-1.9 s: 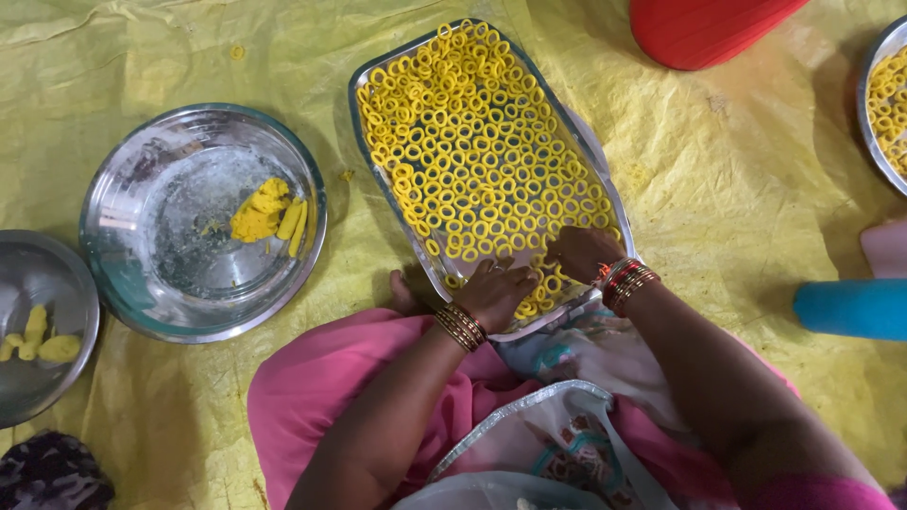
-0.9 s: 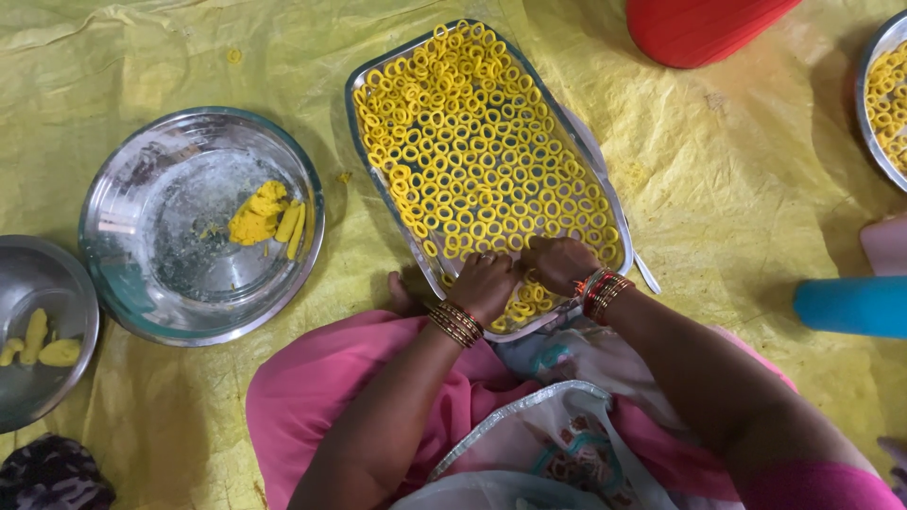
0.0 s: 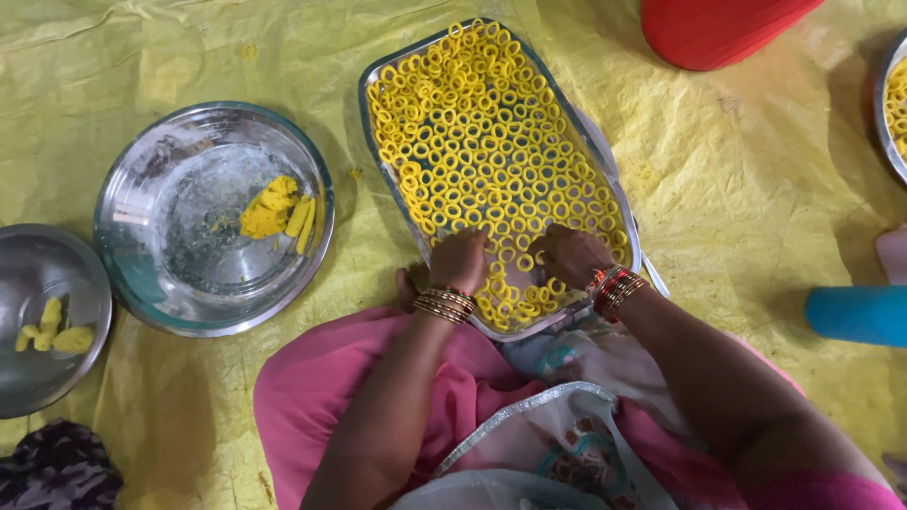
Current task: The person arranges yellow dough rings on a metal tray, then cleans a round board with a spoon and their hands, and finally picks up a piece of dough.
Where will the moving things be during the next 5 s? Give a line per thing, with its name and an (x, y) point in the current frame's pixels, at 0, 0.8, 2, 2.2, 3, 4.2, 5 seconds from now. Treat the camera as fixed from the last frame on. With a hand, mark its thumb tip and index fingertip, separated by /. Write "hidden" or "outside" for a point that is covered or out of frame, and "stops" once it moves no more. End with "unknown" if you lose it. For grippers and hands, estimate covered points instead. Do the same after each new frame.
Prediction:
left hand: (481, 250)/(484, 246) (474, 256)/(474, 257) (438, 233)/(432, 233) (433, 228)/(428, 228) (421, 231)/(421, 230) (472, 260)/(471, 261) (467, 253)/(465, 260)
right hand: (542, 259)/(530, 252) (523, 265)/(518, 260) (511, 272)/(500, 260) (510, 272)/(501, 260) (510, 274)/(502, 262) (515, 269)/(489, 254) (512, 276)/(500, 269)

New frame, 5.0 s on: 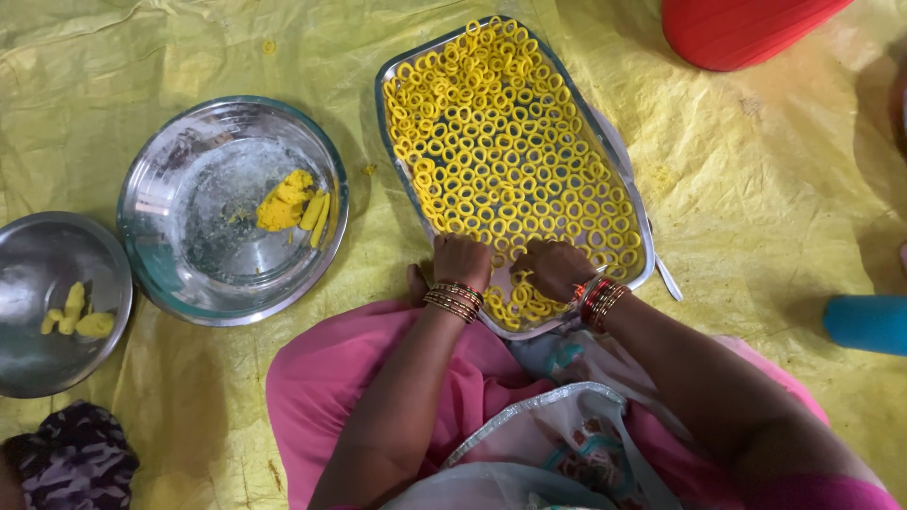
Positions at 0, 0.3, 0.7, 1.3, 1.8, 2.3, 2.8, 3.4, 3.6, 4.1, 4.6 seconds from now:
bunch of yellow dough rings: (519, 299) (516, 300) (525, 298) (532, 303) (532, 314) (530, 325) (516, 311) stops
left hand: (480, 255)/(479, 262) (482, 252)/(480, 257) (494, 276)/(494, 278) (508, 296)/(513, 288) (486, 297)/(484, 293) (484, 288)/(485, 282) (485, 282)/(487, 282) (474, 282)/(479, 279) (477, 279)/(478, 281) (480, 281)/(478, 286) (470, 273)/(470, 278)
right hand: (526, 278)/(514, 271) (512, 274)/(518, 264) (532, 270)/(526, 265) (530, 276)/(513, 261) (554, 289)/(542, 277) (571, 295)/(555, 282) (521, 289)/(510, 267) (520, 294)/(506, 293) (513, 294)/(503, 293) (531, 286)/(516, 280) (525, 291)/(508, 283)

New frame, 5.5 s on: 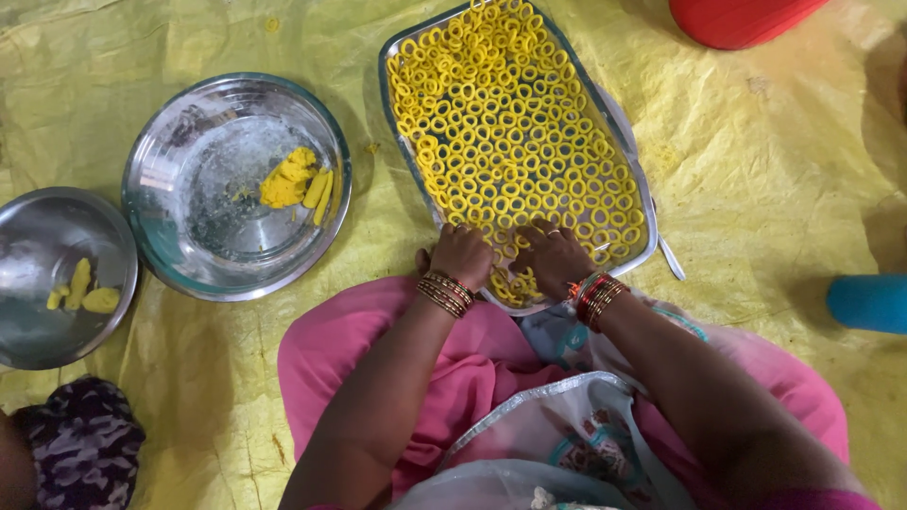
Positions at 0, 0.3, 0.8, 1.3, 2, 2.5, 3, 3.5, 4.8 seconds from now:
left hand: (483, 263)/(480, 265) (495, 273)/(491, 277) (496, 274)/(487, 270) (497, 273)/(494, 276) (495, 278)/(492, 281) (500, 275)/(495, 279) (490, 270)/(487, 276) (517, 278)/(515, 277) (508, 288)/(498, 285)
right hand: (531, 268)/(515, 271) (536, 259)/(519, 259) (513, 274)/(506, 270) (523, 271)/(518, 268) (527, 272)/(515, 272) (525, 265)/(519, 259) (540, 281)/(528, 272) (535, 273)/(535, 268) (527, 294)/(528, 291)

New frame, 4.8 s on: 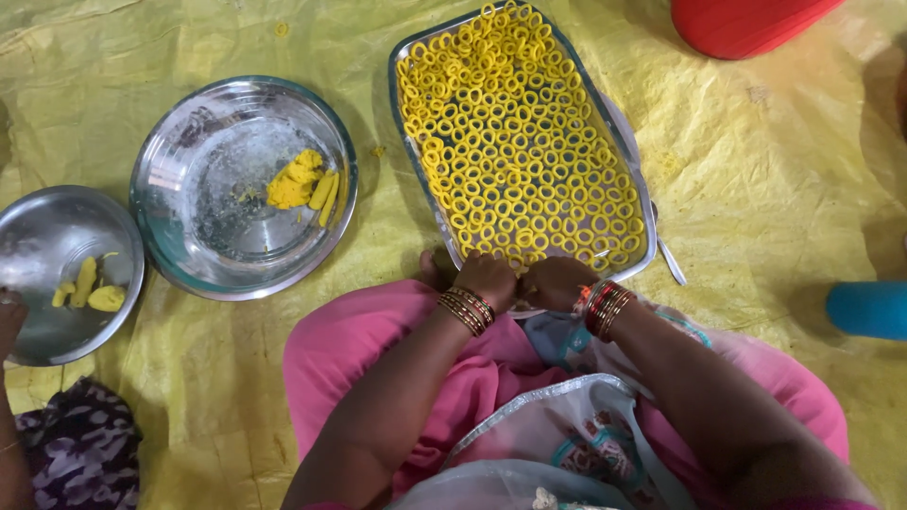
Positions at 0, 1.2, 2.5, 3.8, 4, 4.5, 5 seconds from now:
bunch of yellow dough rings: (522, 280) (532, 280) (530, 282) (536, 278) (537, 279) (540, 274) (546, 270)
left hand: (511, 292)/(501, 288) (515, 229)/(508, 225) (511, 273)/(505, 277) (514, 272)/(511, 274) (522, 268)/(516, 272) (508, 262)/(506, 261) (523, 269)/(522, 268)
right hand: (529, 298)/(529, 295) (544, 262)/(538, 259) (522, 266)/(528, 256) (545, 265)/(542, 262) (551, 267)/(546, 266) (559, 254)/(561, 253) (564, 251)/(566, 249)

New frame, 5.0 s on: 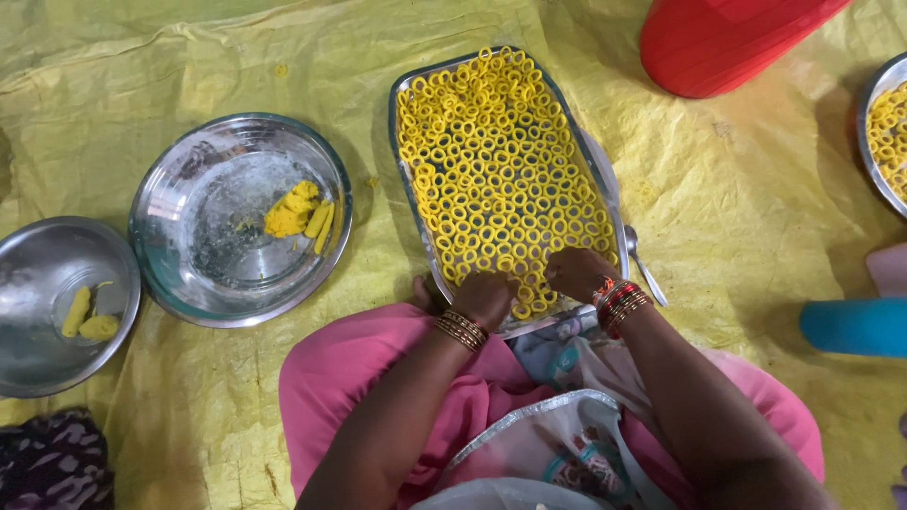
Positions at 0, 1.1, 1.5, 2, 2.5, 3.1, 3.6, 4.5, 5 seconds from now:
bunch of yellow dough rings: (533, 295) (541, 301) (525, 298) (530, 298) (532, 298) (530, 296) (515, 302) stops
left hand: (511, 293)/(509, 293) (515, 299)/(513, 298) (509, 283)/(509, 279) (506, 284)/(504, 285) (515, 291)/(519, 291) (514, 316)/(518, 317) (498, 301)/(504, 300) (490, 298)/(489, 300) (501, 301)/(501, 300)
right hand: (549, 277)/(551, 275) (572, 295)/(578, 300) (539, 299)/(532, 299) (546, 292)/(543, 292) (553, 292)/(544, 291) (552, 301)/(547, 304) (543, 307)/(535, 306) (545, 293)/(550, 295) (534, 304)/(522, 304)

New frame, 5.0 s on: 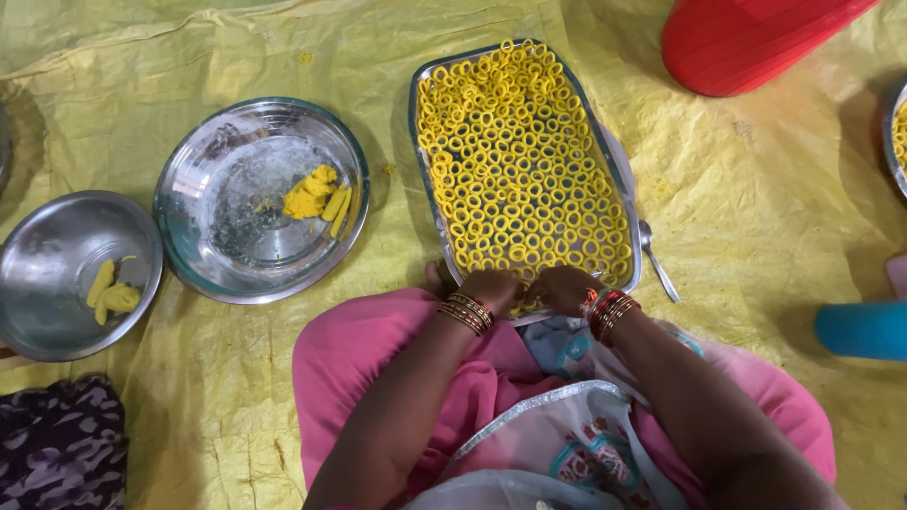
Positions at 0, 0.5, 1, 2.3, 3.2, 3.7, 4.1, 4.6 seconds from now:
bunch of yellow dough rings: (527, 297) (531, 297) (531, 297) (544, 292) (556, 288) stops
left hand: (510, 294)/(510, 293) (513, 293)/(520, 294) (512, 293)/(517, 295) (520, 296)/(533, 295) (517, 295)/(530, 294) stops
right hand: (543, 299)/(530, 299) (553, 291)/(542, 291) (545, 290)/(538, 291) (560, 287)/(557, 288) (593, 266)/(589, 266) (605, 263)/(606, 261) (603, 267)/(596, 267) (601, 265)/(592, 264)

